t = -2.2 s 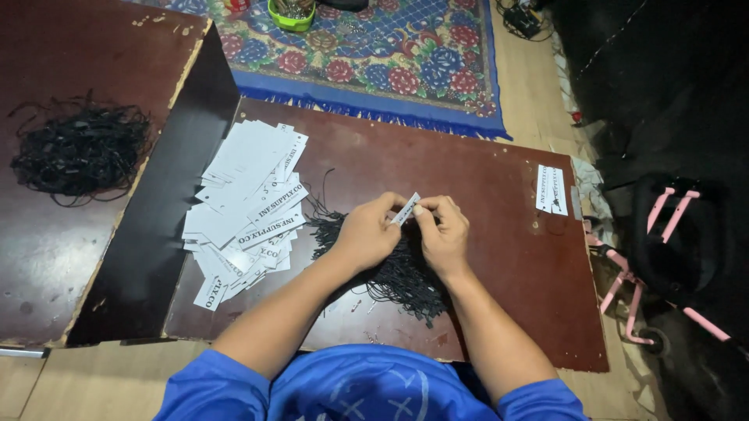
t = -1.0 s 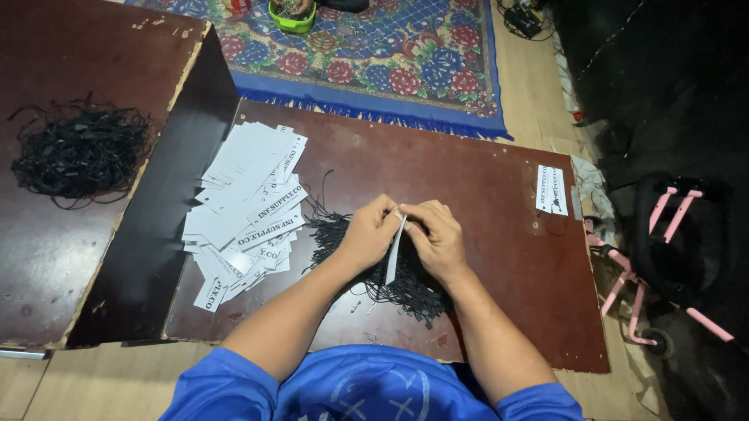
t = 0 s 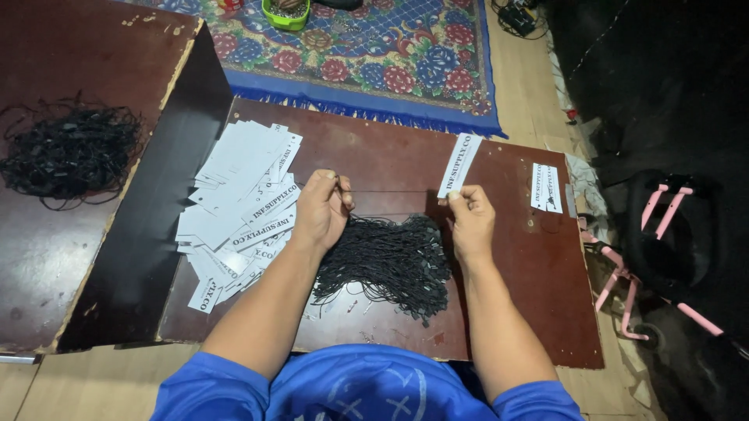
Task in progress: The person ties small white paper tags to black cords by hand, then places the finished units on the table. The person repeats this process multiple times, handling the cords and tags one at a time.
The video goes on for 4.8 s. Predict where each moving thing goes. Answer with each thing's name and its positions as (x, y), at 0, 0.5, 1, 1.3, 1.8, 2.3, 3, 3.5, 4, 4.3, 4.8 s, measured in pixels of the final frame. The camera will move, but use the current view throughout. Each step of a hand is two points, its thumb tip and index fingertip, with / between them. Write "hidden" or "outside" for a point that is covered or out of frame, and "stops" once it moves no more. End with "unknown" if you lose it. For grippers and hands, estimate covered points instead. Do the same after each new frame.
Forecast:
white paper tag: (459, 165) (521, 167) (547, 169) (588, 167) (530, 180) (523, 184) stops
thin black cord: (396, 192) (478, 220) hidden hidden hidden hidden hidden hidden hidden hidden hidden
left hand: (334, 175)/(331, 180) (423, 268)/(435, 254) (393, 224)/(399, 209) (392, 221)/(398, 208) (379, 206)/(384, 195) (367, 203)/(373, 198) (356, 192)/(362, 186) (391, 229)/(394, 207) (385, 223)/(380, 221) (386, 217)/(378, 218) (395, 234)/(389, 223)
right hand: (453, 192)/(453, 194) (521, 198)/(522, 192) (545, 202)/(554, 191) (573, 198)/(591, 192) (537, 202)/(546, 196) (452, 207)/(447, 198) (397, 226)/(402, 222) (401, 214)/(401, 213) (408, 215)/(410, 213) (412, 217)/(410, 213) (408, 220)/(402, 217)

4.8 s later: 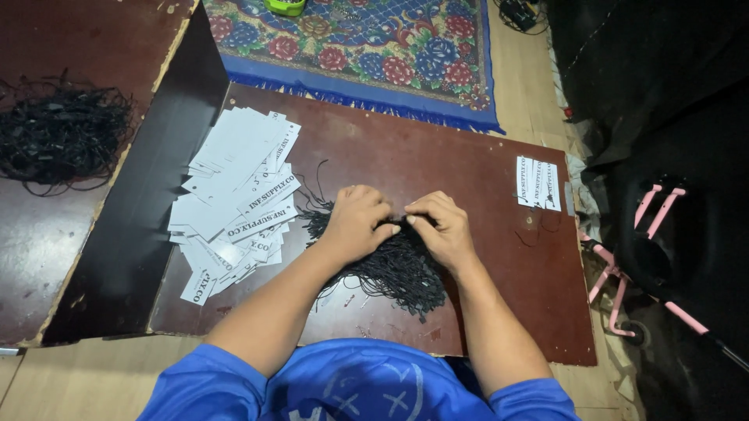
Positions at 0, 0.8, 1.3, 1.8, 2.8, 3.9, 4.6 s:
white paper tag: hidden hidden hidden hidden hidden (362, 198) (410, 208)
thin black cord: hidden (407, 191) (406, 207) hidden hidden hidden hidden
thin black cord: (401, 218) (408, 191) (406, 207) (411, 208) (421, 205) (399, 213) hidden
left hand: (394, 229)/(389, 218) (363, 182)/(361, 187) (398, 215)/(384, 223) (405, 220)/(386, 234) (252, 167)/(239, 163) (355, 196)/(368, 173) (414, 226)/(414, 194)
right hand: (409, 215)/(404, 212) (460, 201)/(458, 192) (419, 212)/(417, 204) (397, 224)/(399, 226) (435, 200)/(436, 198) (408, 215)/(407, 216) (423, 206)/(424, 207)

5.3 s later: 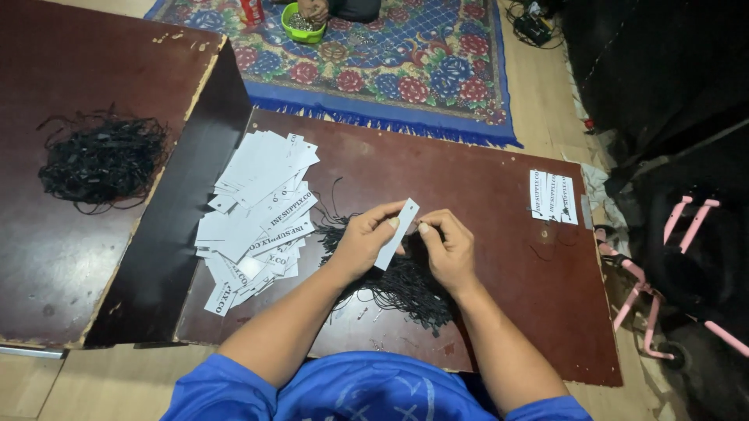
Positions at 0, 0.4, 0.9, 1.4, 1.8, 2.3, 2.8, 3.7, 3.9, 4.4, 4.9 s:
white paper tag: (397, 234) (415, 225) (405, 256) (403, 262) (422, 253) (472, 221) (491, 209) (542, 189) (549, 187) (545, 193) (528, 193)
thin black cord: hidden hidden hidden hidden hidden (416, 210) (411, 204) (495, 230) (498, 229) (493, 228) (488, 235)
left hand: (396, 221)/(410, 202) (404, 237)/(415, 218) (407, 235)/(421, 223) (402, 232)/(405, 236) (394, 225)/(399, 231) (372, 204)/(376, 207) (352, 191)/(351, 196) (416, 265)/(426, 250) (408, 252)/(417, 237) (398, 237)/(406, 224) (364, 200)/(369, 193)
right hand: (422, 223)/(419, 227) (422, 224)/(420, 230) (419, 226)/(419, 233) (409, 235)/(408, 239) (397, 249)/(399, 217) (446, 212)/(441, 213) (466, 206)/(467, 205) (539, 215)/(546, 205) (545, 214)/(550, 207) (544, 207)/(550, 206) (500, 220)/(508, 217)

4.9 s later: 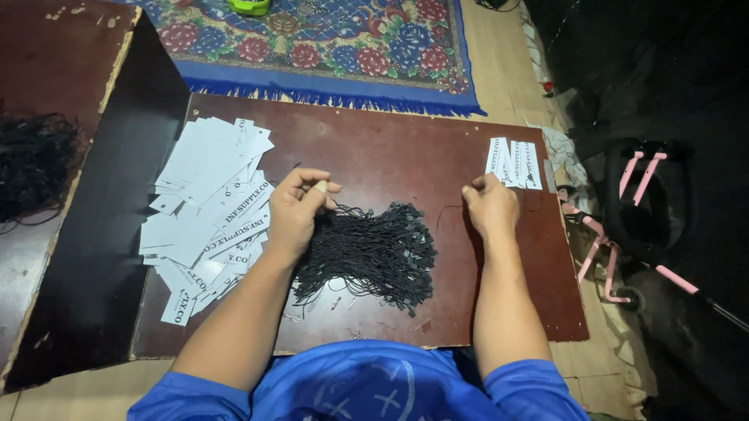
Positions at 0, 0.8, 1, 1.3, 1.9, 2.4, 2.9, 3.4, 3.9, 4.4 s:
thin black cord: hidden hidden hidden hidden hidden (370, 210) (383, 203) (381, 187) (381, 202) (363, 212)
left hand: (325, 185)/(329, 177) (326, 186)/(328, 179) (345, 199)/(353, 192) (356, 216)/(355, 210) (357, 221)/(350, 215) (374, 228)/(374, 203) (360, 216)/(357, 218) (328, 192)/(329, 193) (340, 200)/(337, 200) (367, 220)/(367, 184)
right hand: (468, 191)/(476, 188) (428, 193)/(424, 188) (391, 202)/(388, 196) (375, 210)/(375, 207) (380, 207)/(383, 208) (374, 208)/(375, 212) (409, 193)/(403, 190) (436, 185)/(429, 179) (428, 194)/(420, 188) (370, 226)/(367, 215)

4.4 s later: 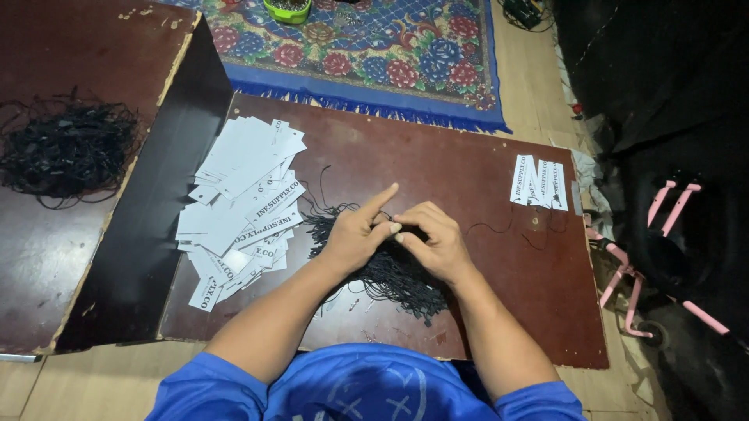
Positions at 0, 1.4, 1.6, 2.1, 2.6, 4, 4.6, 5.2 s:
white paper tag: hidden hidden hidden (269, 157) (270, 153) (359, 204) (376, 202) (398, 217)
left hand: (392, 227)/(395, 191) (269, 176)/(255, 172) (263, 173)/(256, 172) (260, 167)/(259, 172) (261, 166)/(261, 162) (356, 192)/(368, 181) (388, 216)/(375, 181) (389, 225)/(403, 208)
right hand: (396, 232)/(394, 221) (421, 211)/(421, 213) (420, 211)/(420, 213) (446, 199)/(444, 198) (438, 203)/(437, 204) (434, 203)/(433, 205) (428, 206)/(429, 208) (407, 216)/(410, 217)

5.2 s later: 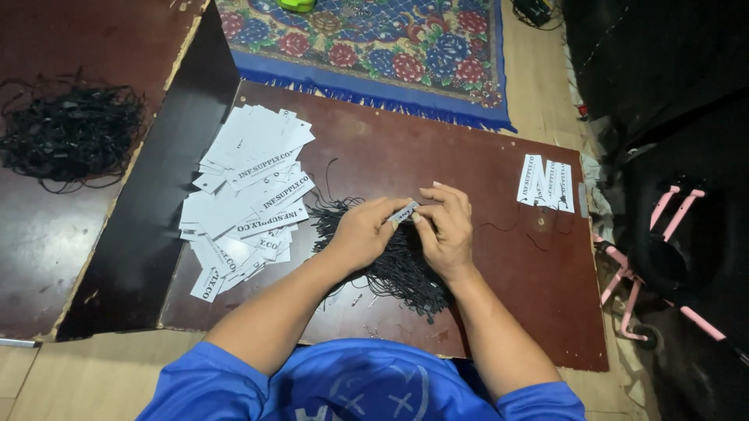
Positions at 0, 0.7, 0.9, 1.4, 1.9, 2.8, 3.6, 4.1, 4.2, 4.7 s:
white paper tag: (404, 213) (401, 253) (393, 250) (427, 193) (497, 161) (539, 171) (538, 176) (530, 175) (530, 172) (524, 176)
thin black cord: hidden hidden hidden (398, 197) (421, 189) (475, 205) (478, 203) (471, 205) (472, 203) (492, 201)
left hand: (395, 220)/(409, 204) (400, 217)/(404, 217) (398, 216)/(400, 221) (369, 191)/(374, 193) (362, 187)/(361, 193) (383, 217)/(381, 212) (383, 216)/(381, 212) (383, 215)/(382, 212) (383, 215)/(382, 210) (373, 200)/(376, 195)
right hand: (414, 212)/(417, 213) (404, 220)/(409, 223) (404, 221)/(408, 219) (433, 206)/(431, 207) (481, 188)/(483, 188) (529, 196)/(539, 190) (536, 198)/(541, 190) (525, 194)/(530, 187) (516, 191)/(521, 181) (423, 210)/(421, 205)

